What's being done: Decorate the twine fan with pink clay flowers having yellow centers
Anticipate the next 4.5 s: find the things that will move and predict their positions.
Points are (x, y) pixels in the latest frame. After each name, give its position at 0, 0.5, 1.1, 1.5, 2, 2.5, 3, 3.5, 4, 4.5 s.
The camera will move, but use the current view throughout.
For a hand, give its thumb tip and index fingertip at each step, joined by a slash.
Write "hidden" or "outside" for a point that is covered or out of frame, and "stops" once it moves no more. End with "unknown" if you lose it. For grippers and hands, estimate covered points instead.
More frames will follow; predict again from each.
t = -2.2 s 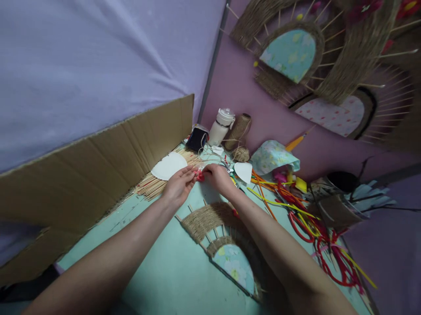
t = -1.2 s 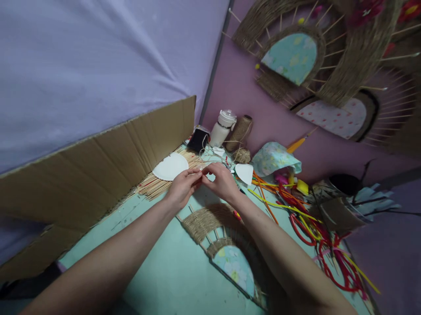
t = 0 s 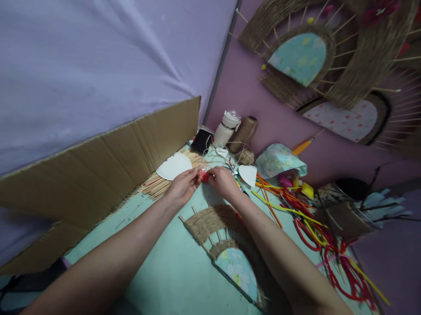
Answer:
small pink clay piece: hidden (200, 175) hidden hidden hidden hidden hidden (218, 183) (225, 192) (238, 206)
left hand: (198, 170)/(199, 170) (198, 172)/(202, 168) (193, 163)/(210, 165) (191, 162)/(215, 166) (195, 165)/(221, 172) (197, 166)/(225, 175) (195, 166)/(220, 174) (199, 166)/(220, 175) (207, 170)/(228, 182) (217, 175)/(221, 179)
right hand: (210, 176)/(206, 178) (218, 171)/(210, 167) (203, 191)/(201, 171) (205, 199)/(205, 174) (210, 200)/(213, 172) (205, 208)/(209, 175) (204, 216)/(205, 180) (233, 187)/(231, 173) (227, 191)/(225, 191) (238, 205)/(236, 204)

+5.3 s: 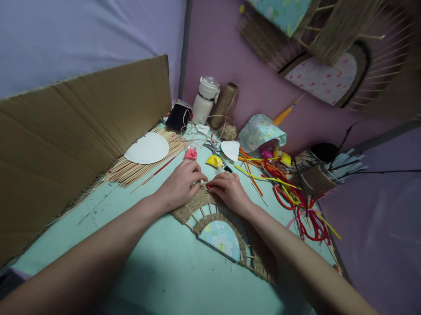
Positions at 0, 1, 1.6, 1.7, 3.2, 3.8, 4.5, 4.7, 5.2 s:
left hand: (204, 181)/(211, 182) (204, 187)/(211, 188) (207, 190)/(214, 189) (206, 190)/(214, 188) (204, 187)/(209, 187) (203, 186)/(210, 188) (209, 186)/(208, 186) (209, 185)/(207, 187) (207, 196)/(208, 182)
right hand: (208, 189)/(206, 186) (214, 187)/(211, 179) (228, 267)/(223, 260) (214, 268)/(209, 261) (209, 270)/(205, 258) (210, 268)/(204, 258) (214, 268)/(203, 260) (214, 269)/(203, 261) (211, 267)/(204, 260)

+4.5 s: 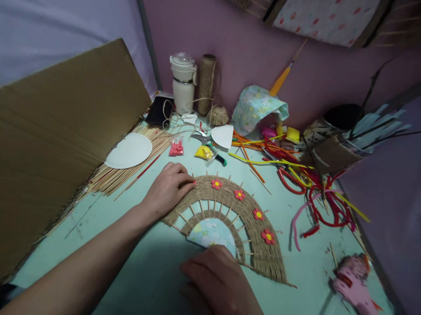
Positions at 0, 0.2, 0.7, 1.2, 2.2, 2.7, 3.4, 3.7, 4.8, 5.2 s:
small plastic bag of pink clay: (176, 148) (176, 148) (176, 148) (176, 148) (189, 156) (197, 161) (203, 172) (169, 153) stops
small pink clay piece: hidden hidden hidden hidden hidden hidden (242, 228) (239, 233) (225, 230) hidden
left hand: (195, 183)/(195, 182) (195, 182)/(195, 183) (192, 195)/(194, 179) (195, 205)/(194, 182) unknown
right hand: (184, 286)/(180, 272) (185, 286)/(180, 272) (183, 283)/(181, 271) (184, 283)/(181, 271) (183, 297)/(178, 280) (216, 260)/(210, 241) (244, 234)/(241, 231) (241, 239)/(239, 237) (229, 237)/(223, 231) (234, 244)/(238, 252)

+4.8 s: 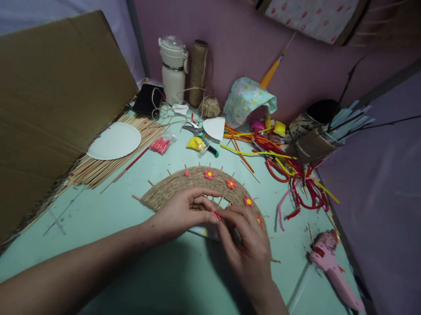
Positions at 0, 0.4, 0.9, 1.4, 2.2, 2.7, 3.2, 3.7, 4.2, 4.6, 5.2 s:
small pink clay piece: (218, 215) hidden hidden hidden (191, 178) (177, 176) (185, 185) (194, 194) (199, 196) (203, 198) (207, 204)
left hand: (220, 220)/(221, 197) (220, 224)/(224, 209) (190, 185)/(185, 197) (183, 182)/(193, 183) (185, 177)/(192, 171) (183, 171)/(192, 166) (189, 174)/(201, 173) (198, 189)/(212, 178) (205, 195)/(209, 183) (205, 194)/(207, 182) (209, 206)/(207, 203)
right hand: (222, 222)/(216, 216) (227, 226)/(230, 233) (236, 183)/(239, 186) (160, 144)/(159, 147) (171, 143)/(164, 144) (188, 166)/(185, 164) (209, 198)/(204, 190) (203, 201)/(199, 186) (207, 200)/(206, 185) (207, 201)/(205, 196) (210, 206)/(212, 209)

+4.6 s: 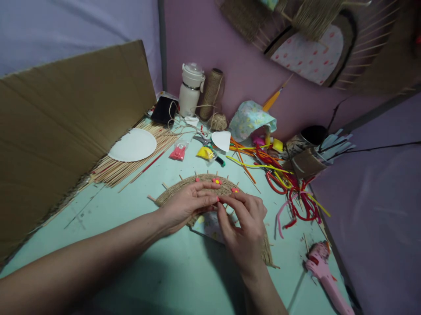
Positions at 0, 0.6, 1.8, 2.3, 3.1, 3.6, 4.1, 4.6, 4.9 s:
small pink clay piece: (218, 201) (221, 207) (218, 220) hidden hidden hidden hidden hidden (208, 207)
left hand: (221, 198)/(220, 187) (223, 208)/(221, 206) (226, 232)/(229, 219) (222, 215)/(225, 213) (222, 215)/(223, 213) (220, 214)/(223, 212) (221, 214)/(223, 213) (221, 215)/(222, 212) (211, 206)/(218, 207)
right hand: (222, 203)/(221, 199) (223, 209)/(224, 212) (181, 153)/(179, 154) (185, 150)/(176, 151) (183, 149)/(176, 150) (178, 145)/(176, 147) (179, 148)/(176, 152) (180, 149)/(176, 147) (185, 142)/(180, 140)

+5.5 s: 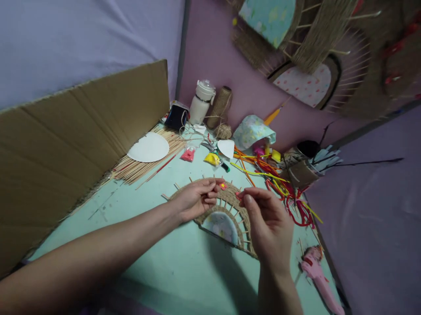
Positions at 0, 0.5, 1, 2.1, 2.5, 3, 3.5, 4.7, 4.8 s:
left hand: (217, 184)/(224, 181) (208, 170)/(228, 177) (200, 166)/(227, 177) (197, 166)/(225, 178) (204, 173)/(233, 185) (203, 171)/(233, 183) (202, 167)/(232, 178) (207, 164)/(208, 172) (207, 168)/(209, 173)
right hand: (247, 196)/(245, 191) (204, 220)/(225, 187) (193, 233)/(214, 191) (191, 233)/(214, 190) (214, 232)/(235, 190) (194, 235)/(211, 192) (194, 231)/(211, 191) (243, 219)/(242, 205) (243, 221)/(242, 207)

